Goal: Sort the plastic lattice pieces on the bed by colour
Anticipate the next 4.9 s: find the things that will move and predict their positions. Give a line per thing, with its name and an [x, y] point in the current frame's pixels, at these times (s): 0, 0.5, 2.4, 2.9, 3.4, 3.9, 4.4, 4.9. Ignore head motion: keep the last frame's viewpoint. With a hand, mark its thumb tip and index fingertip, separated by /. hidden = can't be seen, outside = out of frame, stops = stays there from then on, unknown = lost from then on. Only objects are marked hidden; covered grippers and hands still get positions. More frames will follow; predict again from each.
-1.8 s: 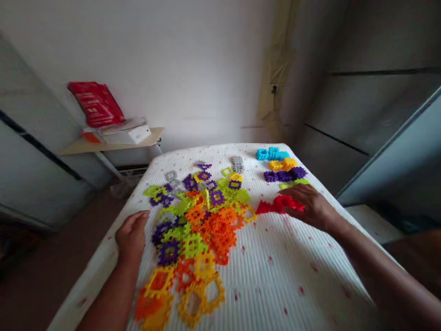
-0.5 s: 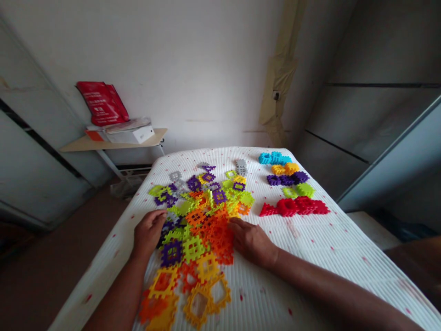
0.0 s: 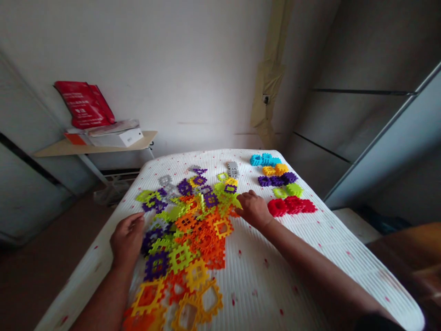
lime green lattice piece: [236, 200] hidden [297, 187] stops
right hand: [238, 209]/[241, 205] [243, 200]/[244, 202] [302, 193]/[292, 183] [301, 194]/[291, 184] [303, 192]/[294, 184] [252, 197]/[245, 194] [227, 197]/[225, 194] [230, 200]/[222, 198]

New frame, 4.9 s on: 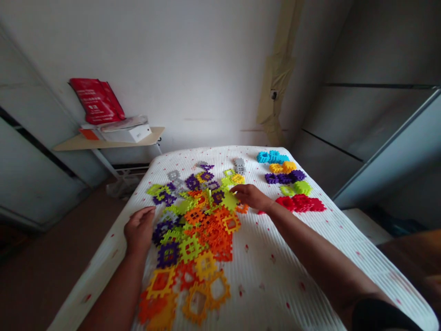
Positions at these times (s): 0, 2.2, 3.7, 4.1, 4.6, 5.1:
lime green solid lattice tile: [230, 200] [304, 185] [308, 185] [308, 185] [308, 185] hidden
lime green square lattice tile: [227, 184] [227, 184] [231, 180] [246, 202] [256, 205] [310, 178]
left hand: [154, 212]/[154, 209] [154, 213]/[153, 210] [231, 182]/[229, 184] [243, 205]/[241, 204] [252, 209]/[250, 209] [243, 221]/[243, 220]
right hand: [237, 196]/[230, 194] [312, 188]/[297, 174] [248, 244]/[250, 246] [249, 215]/[246, 198] [254, 212]/[248, 205] [312, 185]/[303, 171]

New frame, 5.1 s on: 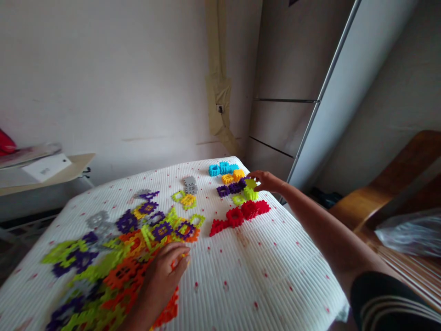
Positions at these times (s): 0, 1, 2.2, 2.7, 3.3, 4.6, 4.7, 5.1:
lime green square lattice tile: [251, 185] [251, 189] [245, 194] stops
yellow lattice piece: [188, 200] [188, 200] [182, 204] [178, 208] [179, 208] [225, 175] stops
right hand: [256, 189]/[247, 178] [257, 193]/[246, 185] [183, 209]/[187, 201] [180, 216]/[184, 203] [184, 214]/[182, 201] [230, 178]/[221, 169] stops

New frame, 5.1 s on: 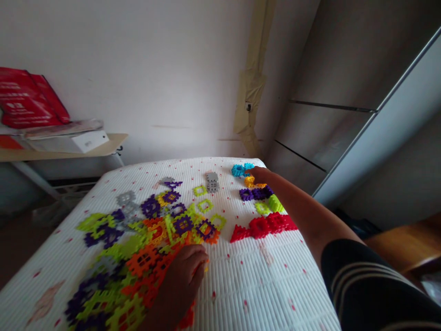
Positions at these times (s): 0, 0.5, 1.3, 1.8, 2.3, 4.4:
yellow square lattice frame: [169, 198] [169, 198] [169, 198] [163, 199] [191, 190] [251, 179]
left hand: [204, 262]/[210, 260] [203, 262]/[211, 263] [188, 266]/[202, 263] [157, 251]/[170, 244] [80, 252]/[89, 246] [82, 260]/[86, 260]
right hand: [256, 183]/[245, 173] [236, 179]/[228, 171] [182, 205]/[177, 192] [167, 204]/[163, 200] [193, 185]/[186, 185] [256, 182]/[247, 172]

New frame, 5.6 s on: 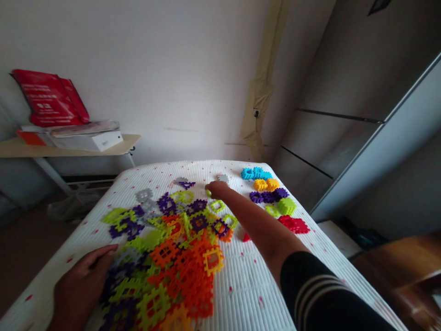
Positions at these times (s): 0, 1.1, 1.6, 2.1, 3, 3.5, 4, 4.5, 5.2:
lime green open square frame: [209, 192] [249, 182] [258, 208] hidden hidden [258, 213] [258, 213] hidden hidden
lime green open square frame: [217, 206] [217, 206] [217, 206] [217, 206] [217, 206] [216, 206] [254, 205] [257, 210] [257, 214]
right hand: [213, 195]/[207, 190] [249, 190]/[239, 177] [262, 217]/[250, 205] unknown

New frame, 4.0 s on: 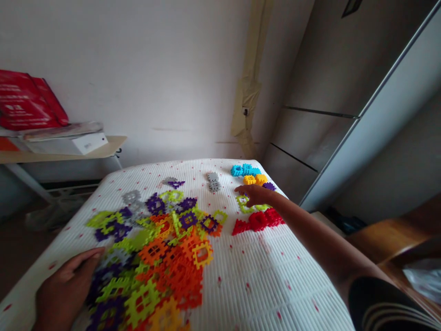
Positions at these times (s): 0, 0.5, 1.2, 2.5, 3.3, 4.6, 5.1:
lime green open square frame: [243, 200] [246, 204] [245, 209] [245, 209] hidden hidden hidden
lime green open square frame: [219, 217] [219, 217] [219, 217] [224, 203] [246, 204] stops
left hand: [97, 251]/[100, 254] [98, 252]/[100, 254] [98, 253]/[100, 253] [98, 254]/[100, 253] [98, 253]/[100, 254] [163, 225]/[161, 224] [176, 217]/[177, 219]
right hand: [249, 205]/[235, 191] [252, 211]/[238, 197] [247, 207]/[236, 196] [230, 207]/[217, 202] [251, 211]/[242, 200] [218, 290]/[225, 294] [215, 287]/[222, 289]

